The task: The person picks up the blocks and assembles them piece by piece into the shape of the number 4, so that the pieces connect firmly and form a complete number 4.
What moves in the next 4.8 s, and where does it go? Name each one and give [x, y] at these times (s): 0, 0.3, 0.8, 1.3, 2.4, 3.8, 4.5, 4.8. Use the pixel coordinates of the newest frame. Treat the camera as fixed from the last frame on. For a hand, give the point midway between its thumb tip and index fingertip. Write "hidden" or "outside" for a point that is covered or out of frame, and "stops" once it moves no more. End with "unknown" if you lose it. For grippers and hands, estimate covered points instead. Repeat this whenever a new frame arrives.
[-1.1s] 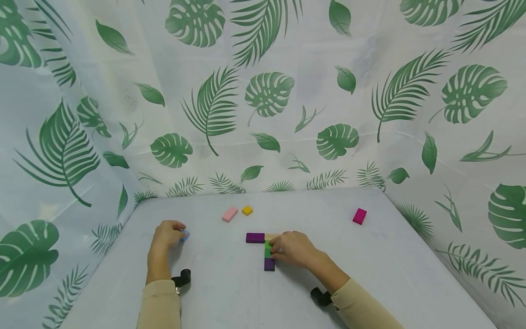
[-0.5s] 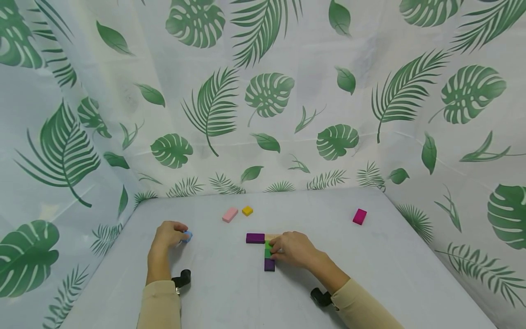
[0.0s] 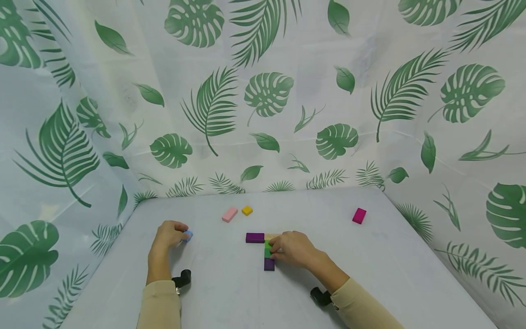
small light blue square block: [188, 235] [190, 235] [195, 234] [199, 233] [204, 233] [221, 232] stops
left hand: [197, 232] [199, 232] [203, 231] [207, 231] [213, 229] [230, 228] stops

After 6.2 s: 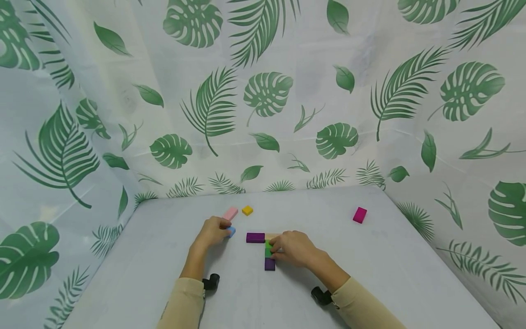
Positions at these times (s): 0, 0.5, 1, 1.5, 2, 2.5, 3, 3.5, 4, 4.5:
small light blue square block: [231, 231] [232, 231] [234, 231] [236, 231] [237, 231] [238, 231] [240, 231] stops
left hand: [240, 227] [241, 227] [244, 227] [246, 227] [247, 227] [248, 227] [250, 227] stops

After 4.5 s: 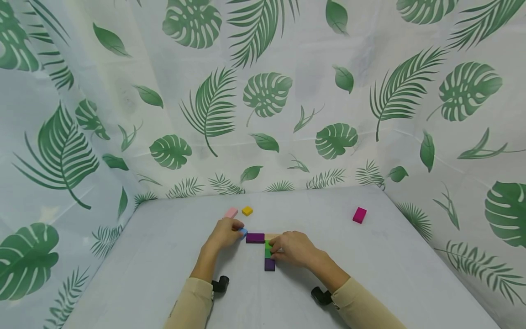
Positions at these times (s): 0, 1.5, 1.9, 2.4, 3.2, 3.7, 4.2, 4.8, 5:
left hand: [253, 229] [247, 215] [242, 210] [241, 212] [242, 212] [242, 214] [243, 216] stops

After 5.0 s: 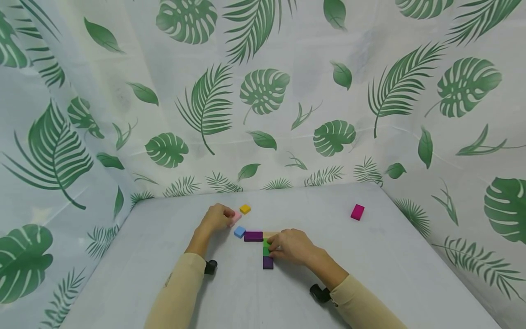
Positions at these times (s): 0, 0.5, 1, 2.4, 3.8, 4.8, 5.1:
light pink rectangular block: [237, 217] [238, 217] [240, 218] [244, 218] [247, 217] stops
left hand: [243, 218] [244, 218] [246, 218] [251, 218] [255, 217] stops

